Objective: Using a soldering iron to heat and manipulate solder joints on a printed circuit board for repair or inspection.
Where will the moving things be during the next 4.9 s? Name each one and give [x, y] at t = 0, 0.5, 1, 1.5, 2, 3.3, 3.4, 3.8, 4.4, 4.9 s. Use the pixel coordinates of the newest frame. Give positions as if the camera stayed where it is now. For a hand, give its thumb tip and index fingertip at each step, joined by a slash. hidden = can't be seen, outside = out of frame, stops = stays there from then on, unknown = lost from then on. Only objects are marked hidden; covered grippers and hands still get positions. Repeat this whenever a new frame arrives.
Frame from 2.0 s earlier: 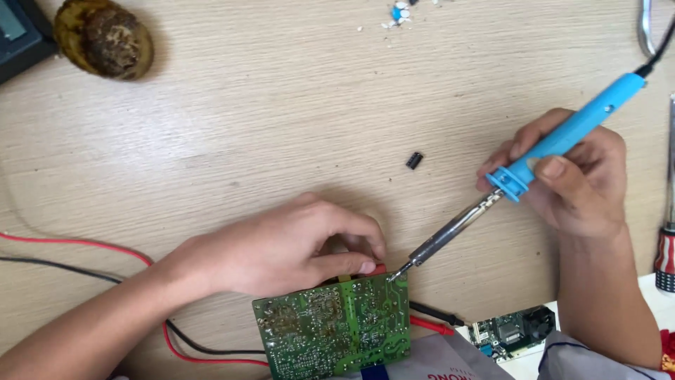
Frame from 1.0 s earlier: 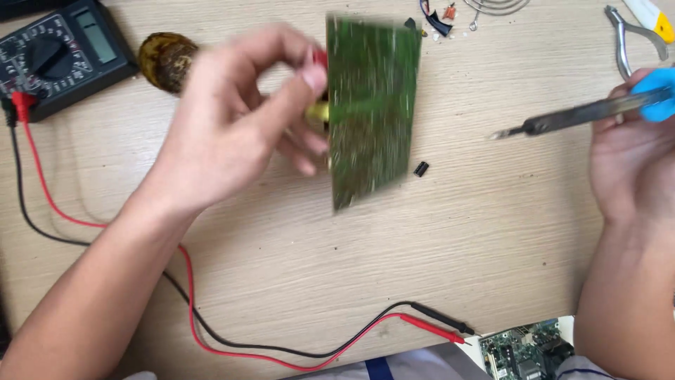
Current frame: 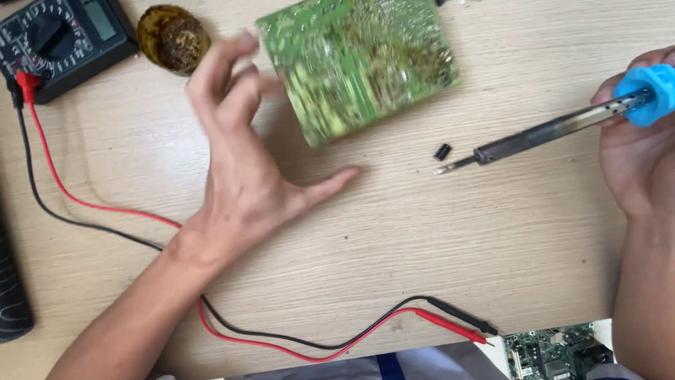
green circuit board: [359, 58] [366, 63] [355, 74] [347, 65] stops
blue soldering iron: [646, 96] [603, 95] [576, 112] [569, 110] [582, 111] [531, 110] [529, 109] [529, 111] [543, 109] [553, 103]
left hand: [369, 171]/[280, 74] [360, 155]/[277, 2] [359, 160]/[278, 32] [347, 150]/[271, 34] [360, 135]/[262, 37] [358, 155]/[263, 40] [358, 157]/[262, 39] [352, 150]/[266, 37] [354, 171]/[267, 48] [261, 96]/[273, 88]
right hand: outside/[665, 65] [640, 97]/[623, 74] [617, 103]/[601, 89] [602, 103]/[592, 87] [607, 116]/[598, 90] [567, 106]/[559, 85] [564, 106]/[557, 84] [562, 106]/[556, 85] [577, 103]/[572, 83] [588, 97]/[580, 78]

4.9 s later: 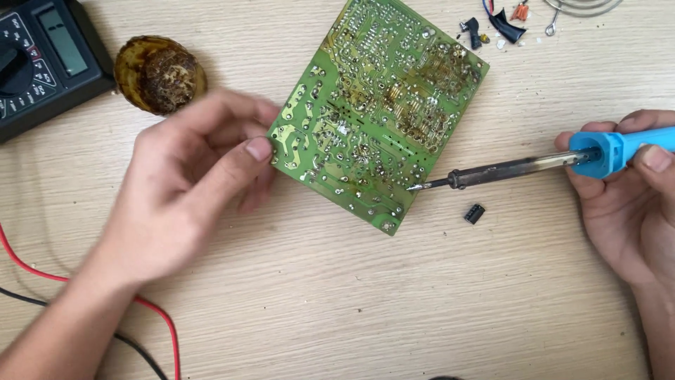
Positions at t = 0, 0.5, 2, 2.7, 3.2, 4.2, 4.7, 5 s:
green circuit board: [380, 112] [389, 110] [404, 95] [399, 89] [390, 99] [404, 98] stops
blue soldering iron: [595, 154] [614, 153] [623, 155] [616, 146] [613, 148] stops
left hand: [265, 147]/[281, 135] [287, 159]/[278, 208] [289, 159]/[256, 200] [288, 152]/[254, 198] [295, 164]/[279, 206] [296, 160]/[302, 189] stops
right hand: [641, 153]/[626, 129] [664, 149]/[651, 126] outside/[665, 131] outside/[660, 125] [669, 145]/[654, 130] [661, 151]/[646, 138] [671, 147]/[653, 133] outside/[657, 135]

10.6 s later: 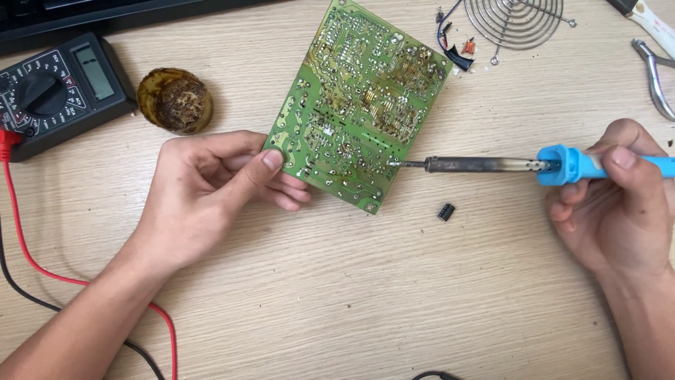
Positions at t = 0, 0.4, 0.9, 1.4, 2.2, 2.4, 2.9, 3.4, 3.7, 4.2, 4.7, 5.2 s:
green circuit board: [356, 106] [357, 108] [356, 106] [357, 106] [372, 102] [372, 102] [373, 108] [366, 114] [352, 119] [351, 119] [346, 118] [346, 117]
left hand: [281, 155]/[296, 176] [282, 156]/[298, 177] [281, 156]/[297, 176] [280, 157]/[296, 178] [286, 166]/[307, 168] [287, 165]/[308, 160] [303, 185]/[297, 175] [307, 191]/[285, 172] [311, 204]/[279, 199] [310, 204]/[283, 194] [311, 202]/[282, 193] [308, 202]/[288, 190]
right hand: [611, 151]/[601, 172] [598, 152]/[589, 174] [596, 150]/[589, 172] [608, 156]/[598, 176] [605, 161]/[588, 159] [600, 158]/[585, 160] [602, 146]/[590, 159] [603, 148]/[592, 161] [601, 145]/[588, 158] [606, 138]/[589, 155] [599, 139]/[587, 161] [591, 141]/[584, 159]

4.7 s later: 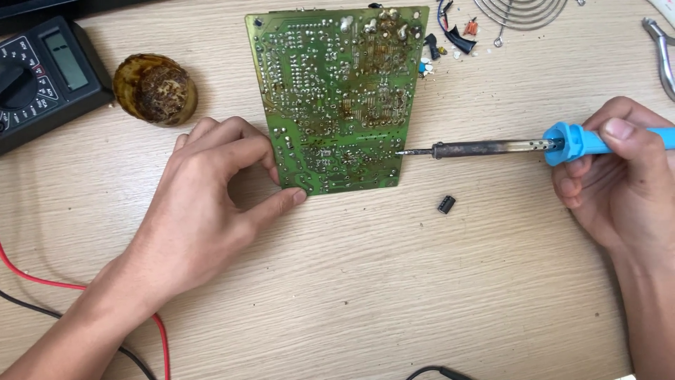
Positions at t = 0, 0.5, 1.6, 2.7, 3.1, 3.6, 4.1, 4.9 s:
blue soldering iron: [564, 144] [562, 143] [563, 136] [561, 127] [562, 130] [567, 135] [560, 133] [560, 130]
right hand: [606, 125]/[592, 149] [598, 128]/[589, 147] [593, 124]/[587, 127] [589, 122]/[584, 121] [591, 124]/[584, 123] [602, 123]/[587, 123] [599, 119]/[587, 120] [599, 117]/[590, 121]

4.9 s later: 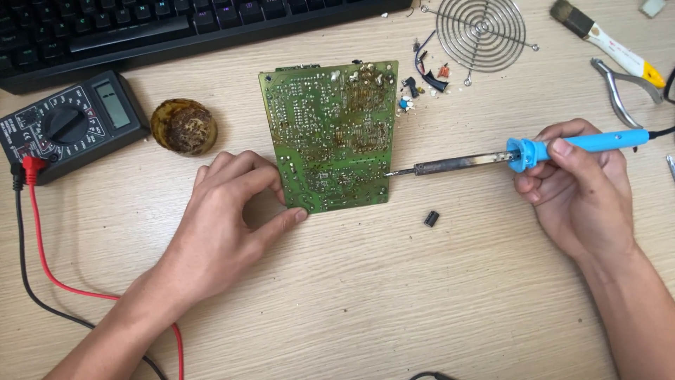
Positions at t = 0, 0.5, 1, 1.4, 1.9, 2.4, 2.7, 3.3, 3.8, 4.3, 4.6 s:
right hand: [551, 142]/[546, 146] [551, 143]/[545, 146] [553, 142]/[545, 147] [553, 141]/[545, 145] [552, 142]/[543, 146] [555, 142]/[546, 145] [556, 143]/[547, 145] [554, 147]/[546, 147] [550, 146]/[548, 139] [571, 134]/[554, 133] [561, 138]/[551, 134]

